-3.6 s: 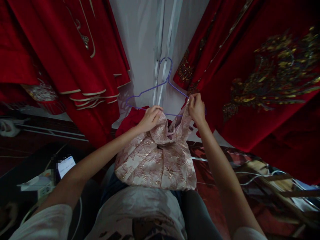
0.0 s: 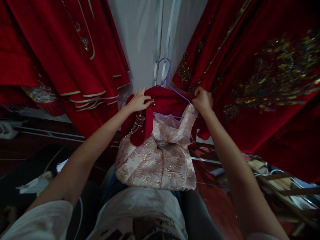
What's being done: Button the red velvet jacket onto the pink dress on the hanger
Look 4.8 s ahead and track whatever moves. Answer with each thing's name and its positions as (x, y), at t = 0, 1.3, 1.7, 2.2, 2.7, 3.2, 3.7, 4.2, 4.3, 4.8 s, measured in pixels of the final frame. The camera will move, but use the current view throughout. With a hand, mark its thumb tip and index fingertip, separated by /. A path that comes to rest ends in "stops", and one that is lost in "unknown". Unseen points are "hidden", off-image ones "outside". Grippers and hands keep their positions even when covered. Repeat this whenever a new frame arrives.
red velvet jacket: (153, 107) (158, 122) (158, 121) (159, 121) (160, 121) (160, 120) stops
left hand: (152, 102)/(150, 102) (159, 124)/(153, 126) (160, 123)/(158, 120) (161, 120)/(161, 121) (162, 121)/(161, 122) (162, 119)/(164, 121) (165, 122)/(166, 124) (159, 132)/(158, 134) (158, 132)/(157, 133) (157, 129)/(156, 130)
right hand: (194, 97)/(196, 96) (164, 117)/(168, 115) (163, 120)/(164, 115) (165, 116)/(163, 113) (165, 118)/(163, 112) (163, 131)/(164, 113) (174, 132)/(176, 128) (156, 135)/(159, 132) (156, 135)/(158, 131) (156, 133)/(160, 130)

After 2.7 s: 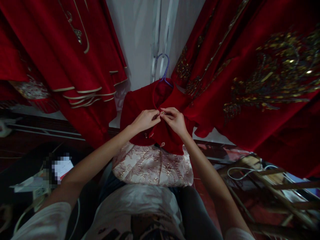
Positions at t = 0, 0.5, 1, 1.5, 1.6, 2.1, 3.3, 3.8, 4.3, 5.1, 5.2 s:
red velvet jacket: (157, 119) (158, 118) (156, 117) (156, 116) (155, 116) (157, 116) (155, 112) stops
left hand: (159, 118)/(159, 119) (160, 116)/(161, 118) (162, 119)/(164, 122) (156, 130)/(155, 131) (155, 129)/(154, 131) (155, 127)/(154, 127) (144, 118)/(145, 116) (146, 120)/(144, 118) stops
right hand: (162, 115)/(161, 110) (160, 129)/(161, 110) (172, 130)/(174, 126) (154, 133)/(157, 129) (153, 132)/(156, 129) (154, 130)/(157, 127) (147, 119)/(149, 116) stops

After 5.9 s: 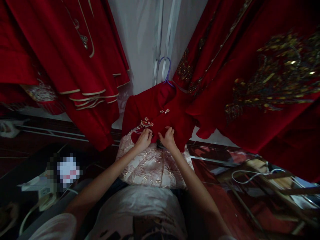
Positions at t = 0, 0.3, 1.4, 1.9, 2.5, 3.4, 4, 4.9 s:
left hand: (151, 135)/(152, 134) (151, 140)/(151, 136) (150, 137)/(151, 136) (152, 139)/(152, 137) (151, 139)/(151, 139) (152, 140)/(151, 139) (153, 135)/(151, 136) (148, 122)/(149, 121)
right hand: (161, 133)/(165, 128) (156, 137)/(158, 133) (155, 135)/(153, 129) (155, 137)/(153, 131) (154, 137)/(152, 132) (155, 139)/(153, 138) (156, 142)/(154, 140) (158, 144)/(157, 142)

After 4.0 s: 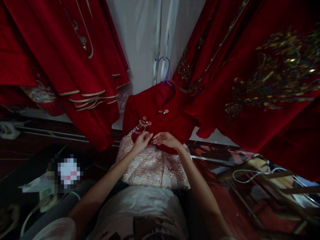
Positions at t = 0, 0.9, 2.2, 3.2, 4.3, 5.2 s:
left hand: (153, 135)/(151, 136) (148, 123)/(149, 121) (164, 113)/(163, 111) (167, 112)/(166, 112) (165, 112)/(163, 111) (165, 115)/(165, 113)
right hand: (156, 142)/(154, 140) (158, 145)/(157, 143) (165, 150)/(161, 148) stops

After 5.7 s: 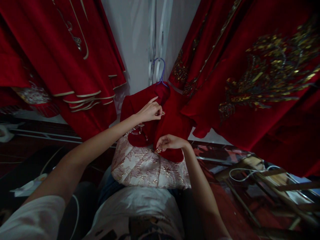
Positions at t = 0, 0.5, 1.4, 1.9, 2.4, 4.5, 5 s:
red velvet jacket: (158, 122) (159, 122) (154, 122) (156, 101) (152, 106) (124, 125) (124, 125)
pink brocade dress: (151, 168) (151, 168) (151, 168) (151, 168) (154, 152) (155, 156) (155, 152)
left hand: (161, 116)/(161, 115) (161, 114)/(161, 114) (150, 116)/(149, 118) (144, 100)/(141, 103) (135, 101)/(132, 100) (159, 126)/(160, 126) (124, 111)/(125, 109)
right hand: (159, 149)/(157, 148) (159, 149)/(157, 148) (157, 106)/(159, 102) (179, 97)/(187, 98) (193, 91)/(189, 101) (186, 104)/(183, 103) unknown

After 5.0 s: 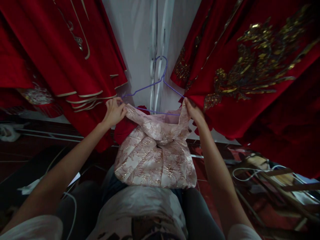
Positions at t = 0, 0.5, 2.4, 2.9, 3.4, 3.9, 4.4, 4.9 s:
red velvet jacket: (126, 128) (126, 128) (135, 124) (133, 121) (133, 121) (134, 111) (139, 113) (145, 111)
left hand: (126, 110)/(127, 109) (119, 109)/(120, 108) (146, 115)/(146, 115) (142, 107)/(142, 108) (141, 99)/(141, 102) (159, 105)/(161, 106) (146, 134)/(149, 133) (151, 101)/(145, 88)

